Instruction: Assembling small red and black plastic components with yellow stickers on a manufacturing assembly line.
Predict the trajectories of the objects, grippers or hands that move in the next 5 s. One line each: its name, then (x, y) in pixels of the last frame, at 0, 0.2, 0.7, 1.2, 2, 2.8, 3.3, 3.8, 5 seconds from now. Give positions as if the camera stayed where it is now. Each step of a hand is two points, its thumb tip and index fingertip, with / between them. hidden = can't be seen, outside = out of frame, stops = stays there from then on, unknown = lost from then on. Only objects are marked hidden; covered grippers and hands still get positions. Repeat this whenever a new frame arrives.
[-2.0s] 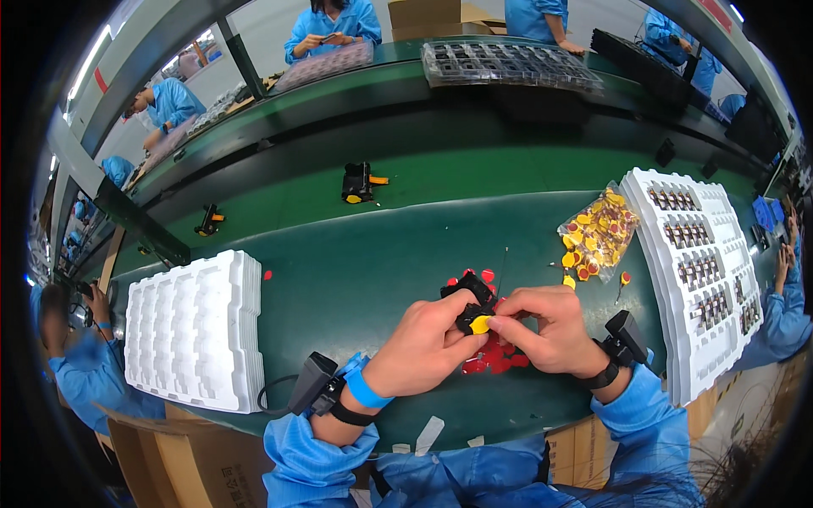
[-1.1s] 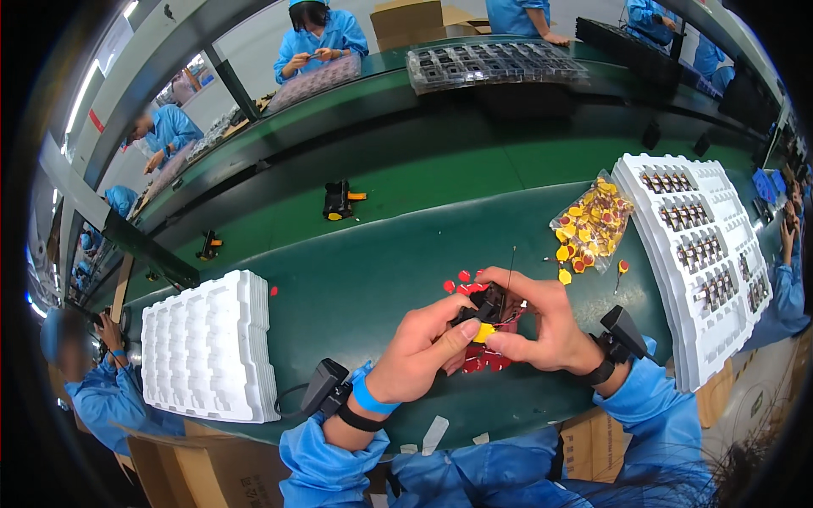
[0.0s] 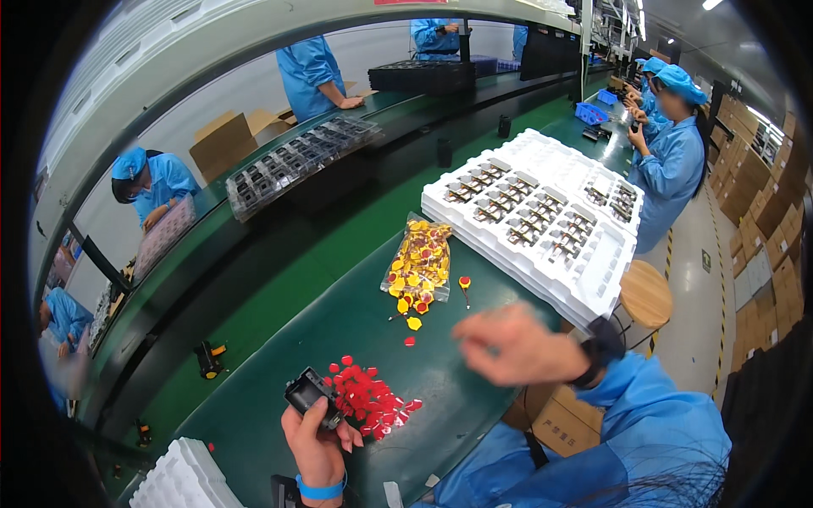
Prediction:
black plastic housing: (313, 398) (332, 402) (335, 406) (318, 417) (323, 417) (314, 263) (277, 288) stops
yellow hexagonal sticker with wire: hidden hidden hidden hidden hidden hidden hidden (401, 327) (345, 391)
small circuit board with metal connector: hidden hidden (553, 262) (361, 386) (362, 377) (331, 239) hidden hidden hidden
left hand: (321, 399)/(328, 399) (326, 395)/(335, 395) (349, 393)/(350, 377) (348, 391)/(347, 388) (352, 393)/(350, 388) (353, 395)/(350, 397) (353, 405)/(350, 405) (360, 405)/(357, 404) (343, 402)/(348, 395)
right hand: (476, 342)/(464, 332) (568, 248)/(572, 244) (550, 271)/(560, 274) (369, 400)/(389, 397) (365, 394)/(380, 390) (332, 246)/(346, 243) (388, 298)/(400, 289) (407, 333)/(407, 321) (352, 379)/(357, 392)

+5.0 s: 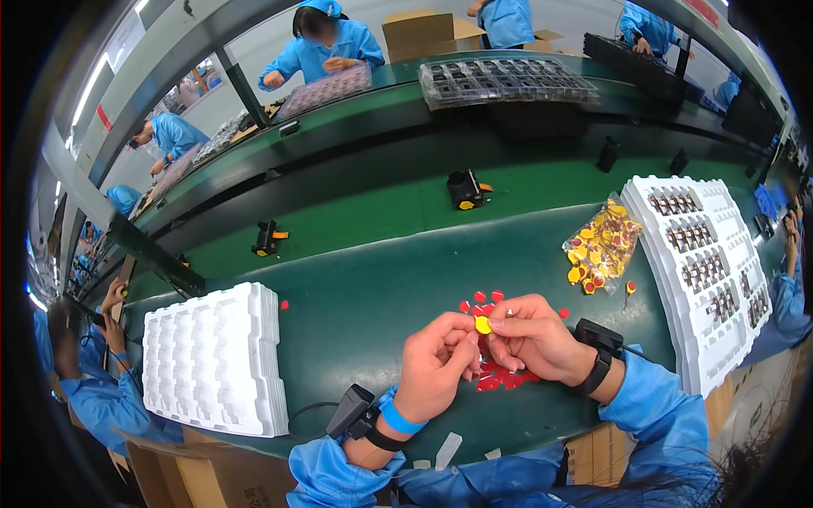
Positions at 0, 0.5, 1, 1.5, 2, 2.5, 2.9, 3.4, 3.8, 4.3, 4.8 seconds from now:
black plastic housing: (608, 155) (608, 155) (608, 155) (608, 155) (608, 155) (608, 155) (608, 155) (608, 155) (608, 155) (608, 155) (546, 161)
yellow hexagonal sticker with wire: (483, 325) (523, 260) (521, 259) (526, 246) (582, 210) (558, 228) (548, 257) (534, 294) (538, 289) (562, 234) (553, 232)
left hand: (474, 336)/(482, 331) (478, 342)/(482, 333) (481, 338)/(480, 335) (475, 274)/(466, 286) (547, 207)/(548, 193) (479, 335)/(478, 324) (475, 335)/(474, 329) (472, 332)/(472, 329) (472, 335)/(472, 331) (514, 251)/(497, 262) (552, 153)/(538, 157)
right hand: (497, 318)/(494, 333) (535, 257)/(538, 273) (531, 256)/(535, 273) (529, 253)/(528, 262) (583, 215)/(578, 228) (561, 229)/(561, 243) (559, 262)/(566, 269) (547, 295)/(555, 304) (550, 290)/(559, 299) (566, 240)/(563, 254) (559, 236)/(558, 251)

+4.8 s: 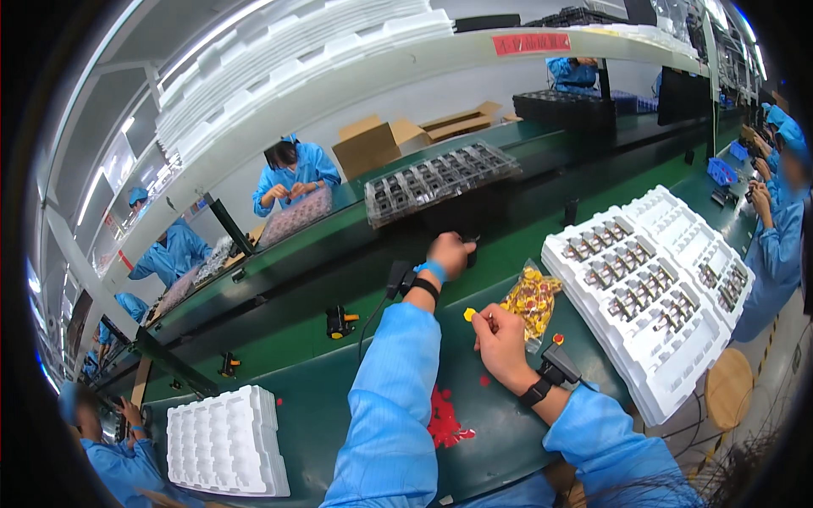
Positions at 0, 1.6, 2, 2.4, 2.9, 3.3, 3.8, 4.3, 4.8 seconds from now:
black plastic housing: (466, 251) (428, 405) (419, 409) (427, 406) (432, 406) (425, 408) (408, 424) (371, 392) (401, 404)
yellow hexagonal sticker with wire: (470, 314) (423, 418) (419, 423) (423, 419) (427, 420) (421, 418) hidden hidden hidden
small circuit board with metal connector: hidden hidden hidden hidden hidden hidden hidden (675, 309) (592, 361)
left hand: (474, 241)/(466, 248) (432, 429)/(430, 415) (421, 431)/(418, 418) (420, 423)/(423, 412) (413, 416)/(427, 413) (413, 423)/(421, 414) (393, 412)/(424, 418) (369, 394)/(376, 394) (396, 399)/(399, 400)
right hand: (475, 316)/(479, 327) (432, 417)/(439, 415) (428, 421)/(425, 405) (428, 422)/(416, 382) (428, 422)/(417, 381) (421, 425)/(418, 385) (421, 442)/(406, 388) (677, 318)/(682, 313) (592, 356)/(597, 372)

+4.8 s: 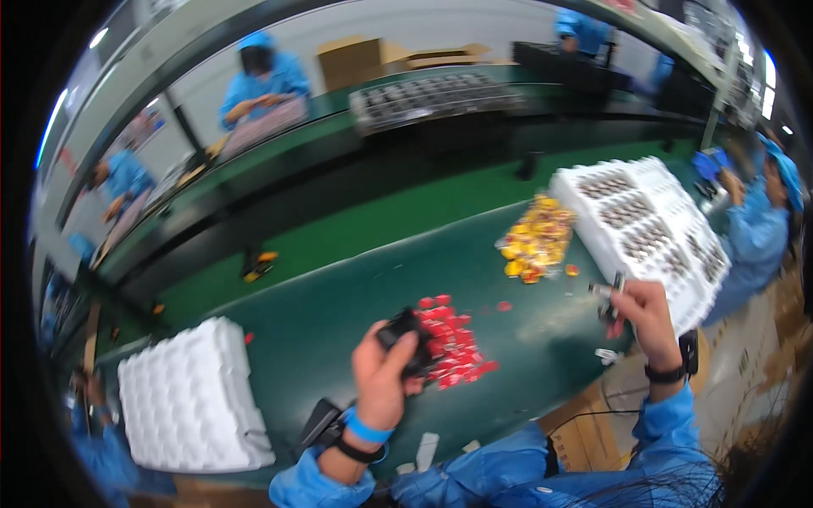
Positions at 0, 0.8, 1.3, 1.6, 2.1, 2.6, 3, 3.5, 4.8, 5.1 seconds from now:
black plastic housing: (406, 340) (385, 348) (394, 349) (394, 350) (394, 354) (395, 355) (399, 357) (392, 358) (394, 347) (401, 196)
small circuit board with metal connector: (611, 298) (421, 322) (422, 329) (421, 327) (427, 329) (425, 333) (424, 333) (428, 331) (431, 320) (416, 181)
left hand: (407, 334)/(406, 335) (406, 332)/(398, 344) (409, 340)/(401, 351) (410, 340)/(401, 351) (414, 343)/(403, 353) (417, 354)/(404, 355) (417, 353)/(406, 350) (414, 339)/(404, 346) (425, 348)/(409, 337) (405, 332)/(396, 338)
right hand: (613, 294)/(615, 311) (423, 337)/(450, 337) (422, 340)/(447, 348) (422, 338)/(441, 347) (426, 344)/(445, 347) (421, 351)/(440, 349) (422, 351)/(442, 351) (432, 348)/(447, 349) (433, 339)/(447, 337) (421, 191)/(431, 197)

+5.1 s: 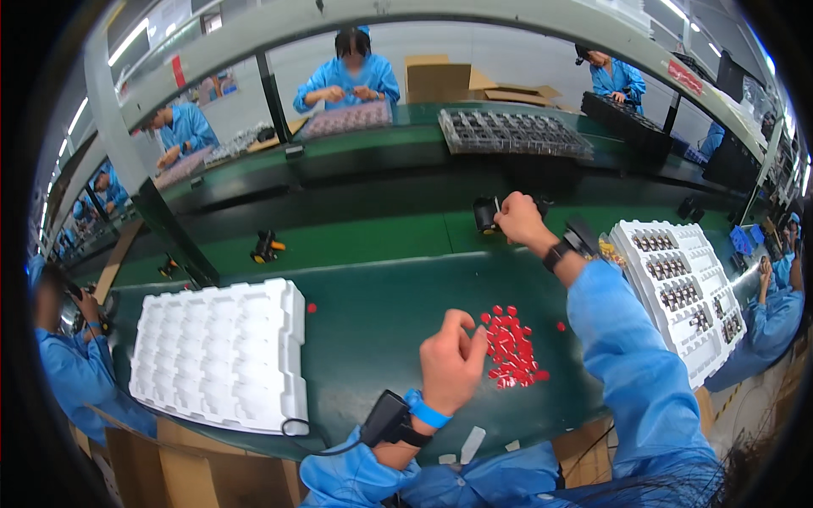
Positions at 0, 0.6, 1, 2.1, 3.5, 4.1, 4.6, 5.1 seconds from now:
black plastic housing: (486, 215) (417, 224) stops
black plastic housing: (541, 207) (541, 207) (541, 207) (541, 207) (541, 207) (541, 207) (541, 207) (512, 286)
yellow hexagonal sticker with wire: hidden hidden hidden (544, 284) (526, 303) (527, 297) (514, 298) (528, 297)
left hand: (482, 328)/(472, 333) (442, 394)/(444, 392) outside (504, 333)/(495, 346) (484, 335)/(483, 331) (481, 347)/(468, 348) (457, 200)/(439, 216) (494, 311)/(485, 304)
right hand: (499, 216)/(506, 223) (531, 254)/(536, 262) (581, 243)/(581, 255) (555, 290)/(553, 286) (535, 297)/(535, 307) (536, 293)/(536, 304) (519, 291)/(522, 308) (539, 296)/(535, 304)

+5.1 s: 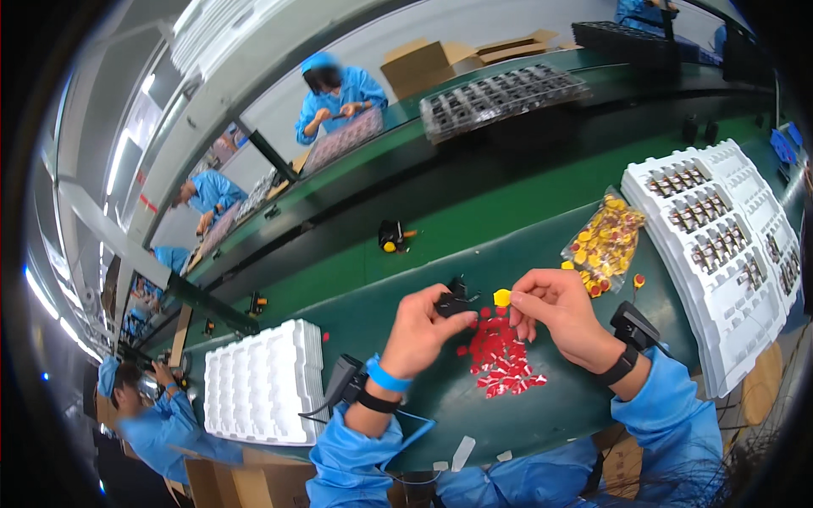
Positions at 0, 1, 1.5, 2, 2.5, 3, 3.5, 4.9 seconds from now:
black plastic housing: (453, 302) (473, 329) (482, 337) (486, 340) (482, 372) (458, 340) (475, 346) (475, 350)
yellow hexagonal sticker with wire: (502, 298) (484, 348) (486, 359) (489, 351) hidden hidden hidden hidden
small circuit board with metal connector: hidden hidden hidden hidden (757, 288) (747, 272) (547, 368) (451, 347)
left hand: (475, 317)/(465, 310) (487, 354)/(483, 347) (482, 351)/(483, 356) (481, 348)/(485, 350) (479, 356)/(487, 360) (456, 339)/(458, 344) (477, 345)/(474, 347) (475, 342)/(465, 348)
right hand: (515, 296)/(512, 305) (496, 347)/(503, 350) (494, 358)/(481, 314) (493, 350)/(491, 317) (501, 398)/(501, 339) (745, 282)/(752, 277) (585, 358)/(586, 364) (491, 352)/(502, 352)

